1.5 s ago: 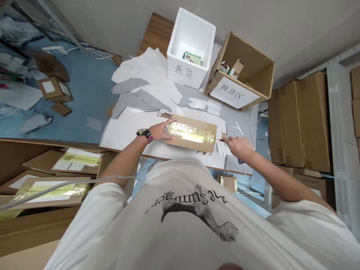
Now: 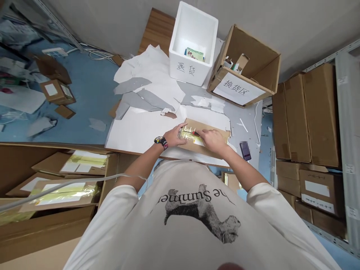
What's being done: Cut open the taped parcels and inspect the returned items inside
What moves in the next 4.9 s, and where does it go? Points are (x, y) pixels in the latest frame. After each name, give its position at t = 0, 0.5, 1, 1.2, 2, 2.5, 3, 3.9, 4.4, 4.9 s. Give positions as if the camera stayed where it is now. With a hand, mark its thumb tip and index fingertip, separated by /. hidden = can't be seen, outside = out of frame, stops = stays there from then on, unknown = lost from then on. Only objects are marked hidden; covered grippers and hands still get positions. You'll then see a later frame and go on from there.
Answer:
red and black utility knife: (197, 133) (205, 135) (226, 145) (231, 147) (233, 149) (236, 153) (229, 150) (230, 142) (234, 141) (231, 134)
left hand: (187, 142)/(187, 123) (187, 142)/(186, 123) (186, 142)/(185, 123) (185, 141)/(184, 122) (216, 143)/(221, 129) (218, 142)/(220, 131) (219, 141)/(220, 130) (219, 141)/(220, 131) (218, 154)/(220, 146) (216, 158)/(218, 144)
right hand: (203, 136)/(198, 132) (212, 139)/(207, 137) (233, 149)/(227, 147) (240, 153)/(232, 148) (235, 150)/(230, 150) (238, 157)/(235, 150) (230, 155)/(229, 147) (232, 149)/(231, 140) (234, 144)/(233, 138) (229, 136)/(227, 134)

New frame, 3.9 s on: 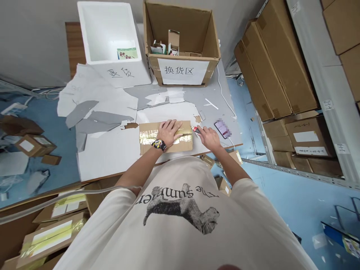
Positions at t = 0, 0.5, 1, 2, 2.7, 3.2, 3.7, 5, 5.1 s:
red and black utility knife: (196, 130) (200, 127) (193, 122) (208, 139) (121, 153) (137, 143) hidden hidden (113, 149)
left hand: (182, 133)/(182, 123) (186, 147)/(187, 138) (189, 150)/(186, 135) (187, 150)/(188, 133) (129, 147)/(133, 142) (145, 145)/(147, 142) unknown
right hand: (200, 135)/(198, 127) (199, 130)/(199, 124) (190, 125)/(190, 122) (203, 141)/(209, 142) (161, 152)/(158, 138) (163, 155)/(164, 141) (162, 147)/(164, 140) (158, 138)/(154, 127) (158, 137)/(154, 126)

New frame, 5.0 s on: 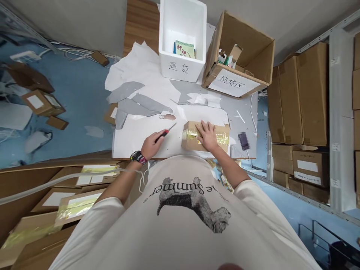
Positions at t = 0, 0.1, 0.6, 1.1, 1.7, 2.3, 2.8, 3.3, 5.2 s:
small cardboard parcel with yellow tape: (206, 137) (206, 135) (206, 137) (207, 135) (208, 141) (205, 142) (207, 138) (203, 137) (215, 120)
red and black utility knife: hidden (171, 138) (176, 135) (165, 125) hidden hidden (160, 135) stops
green and white product box: hidden hidden hidden hidden (207, 144) (207, 144) (207, 144) (207, 144) (229, 141)
right hand: (197, 136)/(195, 125) (197, 135)/(195, 124) (196, 133)/(196, 125) (218, 120)/(214, 115) (208, 150)/(207, 152) (220, 155)/(218, 141) (220, 148)/(221, 129) (218, 125)/(215, 126) (220, 146)/(218, 139)

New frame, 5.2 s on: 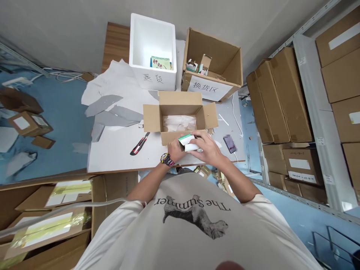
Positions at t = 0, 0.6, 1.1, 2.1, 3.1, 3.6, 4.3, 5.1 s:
green and white product box: (187, 143) (179, 150) (176, 151) (181, 148) (183, 154) stops
cream bottle with silver cap: hidden hidden (177, 150) (189, 143) (182, 129) (182, 128) (187, 133) (182, 141)
right hand: (188, 150)/(185, 143) (181, 152)/(182, 156) (178, 154)/(180, 149) (192, 143)/(195, 135) (175, 117)/(179, 95) (187, 118)/(186, 86) (194, 118)/(187, 97) (181, 153)/(181, 127)

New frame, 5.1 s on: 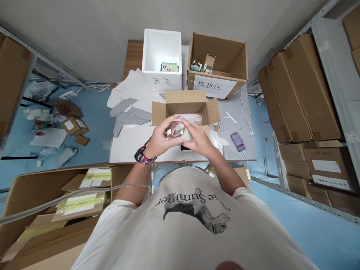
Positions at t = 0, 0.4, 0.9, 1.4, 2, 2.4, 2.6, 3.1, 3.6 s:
green and white product box: (186, 147) (187, 145) (191, 148) (188, 148) (189, 146) (186, 146) (186, 146) (191, 150) (216, 123)
cream bottle with silver cap: (179, 131) (170, 139) (178, 145) (187, 146) (189, 144) (187, 145) (187, 144) (190, 150) (216, 120)
left hand: (182, 137)/(177, 117) (165, 141)/(159, 130) (176, 148)/(174, 138) (188, 150)/(191, 145) (191, 151)/(192, 143) (183, 152)/(182, 140) (187, 150)/(181, 139) (193, 154)/(189, 146) (216, 127)/(216, 112)
right hand: (178, 142)/(179, 118) (193, 141)/(191, 141) (189, 150)/(188, 141) (187, 150)/(187, 139) (188, 148)/(189, 138) (189, 150)/(191, 139) (189, 151)/(191, 140) (192, 157)/(190, 143) (219, 127)/(217, 107)

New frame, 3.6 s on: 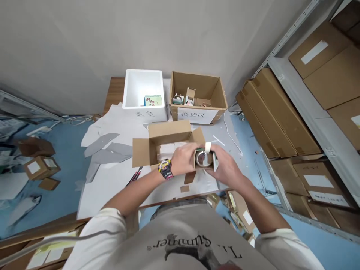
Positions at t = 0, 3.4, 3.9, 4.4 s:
small cardboard parcel with yellow tape: (168, 146) hidden hidden (290, 229)
green and white product box: (205, 159) (197, 96) (197, 96) hidden

